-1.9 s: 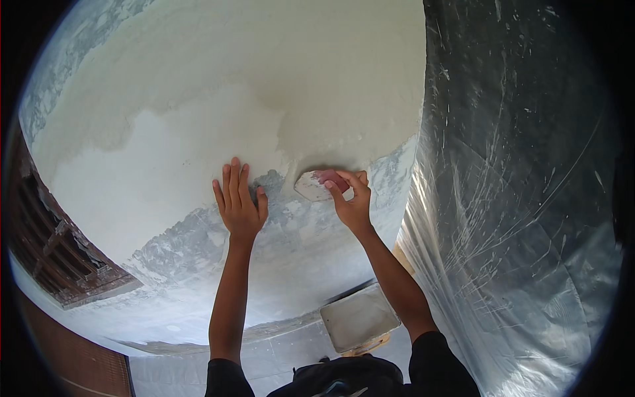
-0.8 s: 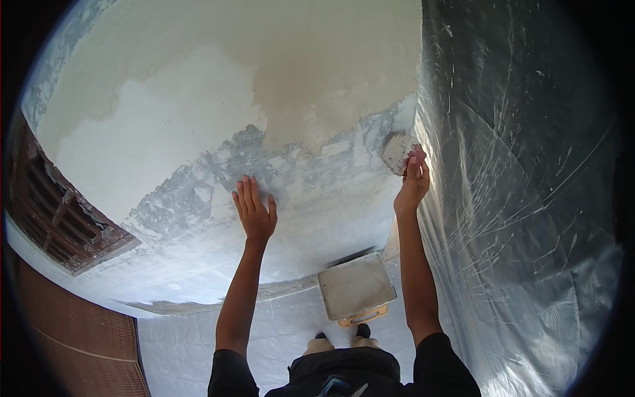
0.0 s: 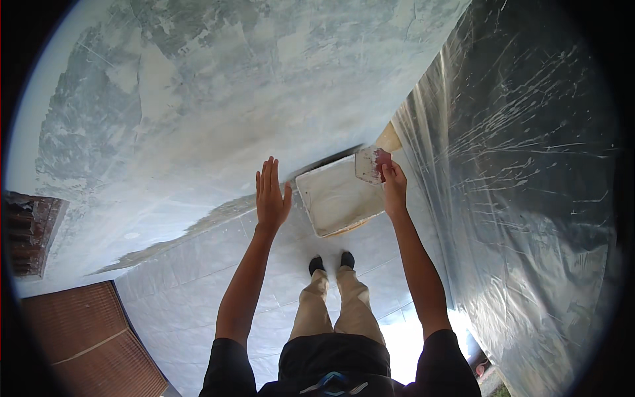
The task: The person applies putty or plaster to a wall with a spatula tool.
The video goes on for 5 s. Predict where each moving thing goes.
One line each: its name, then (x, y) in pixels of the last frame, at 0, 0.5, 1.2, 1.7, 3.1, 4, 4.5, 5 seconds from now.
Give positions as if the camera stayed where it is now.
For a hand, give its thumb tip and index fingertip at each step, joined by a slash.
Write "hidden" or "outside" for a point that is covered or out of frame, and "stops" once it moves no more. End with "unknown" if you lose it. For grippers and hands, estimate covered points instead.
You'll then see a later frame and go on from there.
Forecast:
red putty scraper: (373, 165) (363, 206) (364, 212) (357, 212) (386, 101) hidden hidden hidden
left hand: (286, 184)/(275, 160) (305, 232)/(295, 218) (314, 241)/(303, 230) unknown
right hand: (384, 163)/(381, 158) (368, 203)/(365, 199) (368, 208)/(364, 207) (360, 208)/(356, 207) (407, 105)/(392, 86) unknown

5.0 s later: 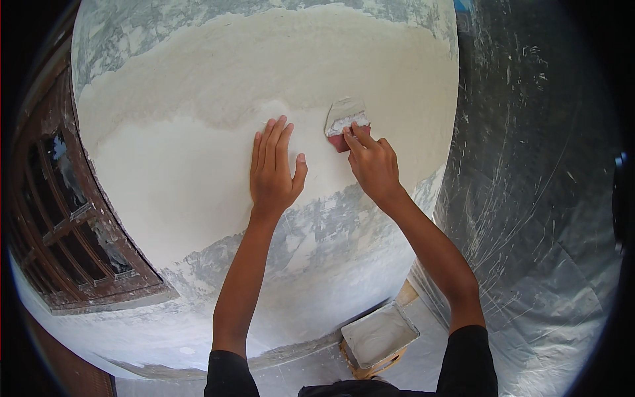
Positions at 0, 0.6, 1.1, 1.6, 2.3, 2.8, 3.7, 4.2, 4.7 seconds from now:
red putty scraper: (347, 127) (371, 131) (386, 98) (397, 93) (392, 96) (378, 106) (390, 108) (380, 101) (385, 96)
right hand: (357, 149)/(349, 131) (380, 146)/(383, 130) (395, 98)/(400, 89) (408, 93)/(411, 83) (404, 96)/(408, 86) (388, 106)/(396, 93) (401, 110)/(406, 100) (389, 102)/(398, 91) (397, 97)/(407, 88)

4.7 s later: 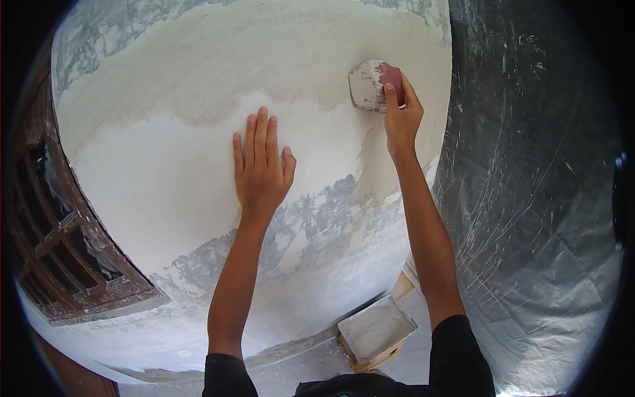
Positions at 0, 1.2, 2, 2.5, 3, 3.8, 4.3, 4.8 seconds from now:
red putty scraper: (375, 85) (397, 80) (357, 88) (384, 84) (407, 95) (422, 138) (401, 212) (392, 305)
right hand: (387, 87)/(398, 76) (409, 79)/(414, 71) (362, 90)/(371, 76) (396, 84)/(403, 78) (419, 97)/(424, 95) (430, 142)/(431, 141) (410, 210)/(406, 207) (398, 302)/(395, 299)

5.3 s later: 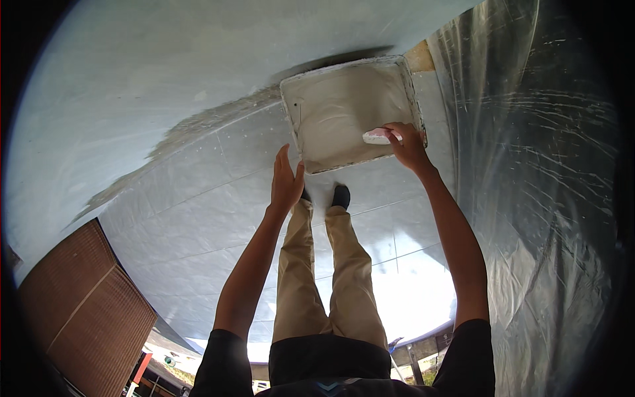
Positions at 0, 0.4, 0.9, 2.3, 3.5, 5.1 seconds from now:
red putty scraper: (380, 136) (372, 143) (380, 144) (403, 130) hidden hidden
right hand: (387, 133)/(383, 127) (385, 142)/(378, 136) (391, 141)/(384, 137) (410, 118)/(403, 116) unknown

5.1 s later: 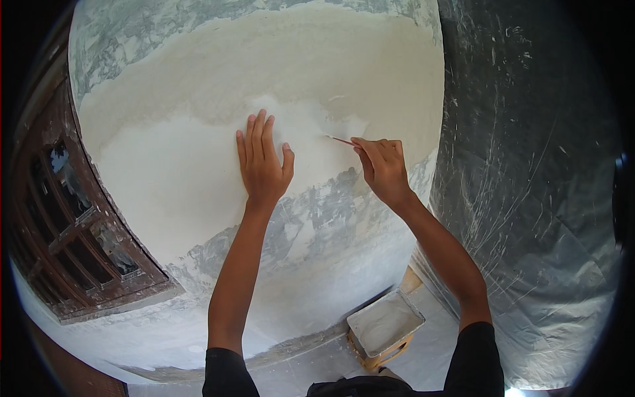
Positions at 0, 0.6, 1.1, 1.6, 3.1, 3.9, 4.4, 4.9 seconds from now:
red putty scraper: (342, 141) (395, 79) (400, 83) (413, 88) (383, 80) (409, 83) (408, 88) (368, 108)
right hand: (360, 151)/(357, 140) (392, 81)/(404, 67) (405, 84)/(416, 73) (414, 88)/(424, 79) (388, 84)/(395, 70) (416, 83)/(427, 74) (413, 90)/(423, 80) (374, 107)/(380, 87)

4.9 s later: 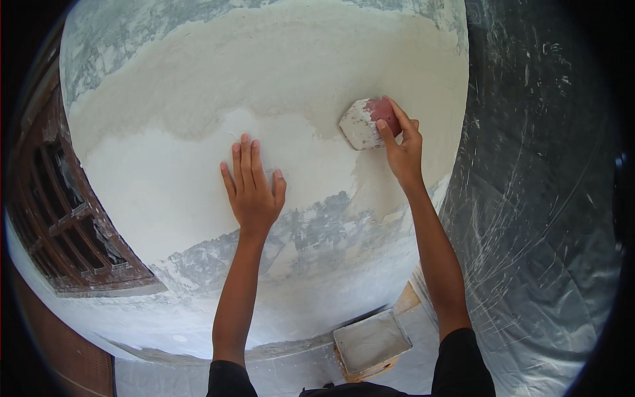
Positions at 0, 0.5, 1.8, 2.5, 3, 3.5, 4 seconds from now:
red putty scraper: (369, 123) (366, 124) (402, 104) (378, 118) (413, 103) (378, 100) (412, 93)
right hand: (376, 122)/(386, 98) (383, 119)/(392, 98) (409, 106)/(420, 94) (391, 119)/(402, 101) (417, 103)/(426, 92) (403, 95)/(411, 82) (419, 93)/(425, 84)

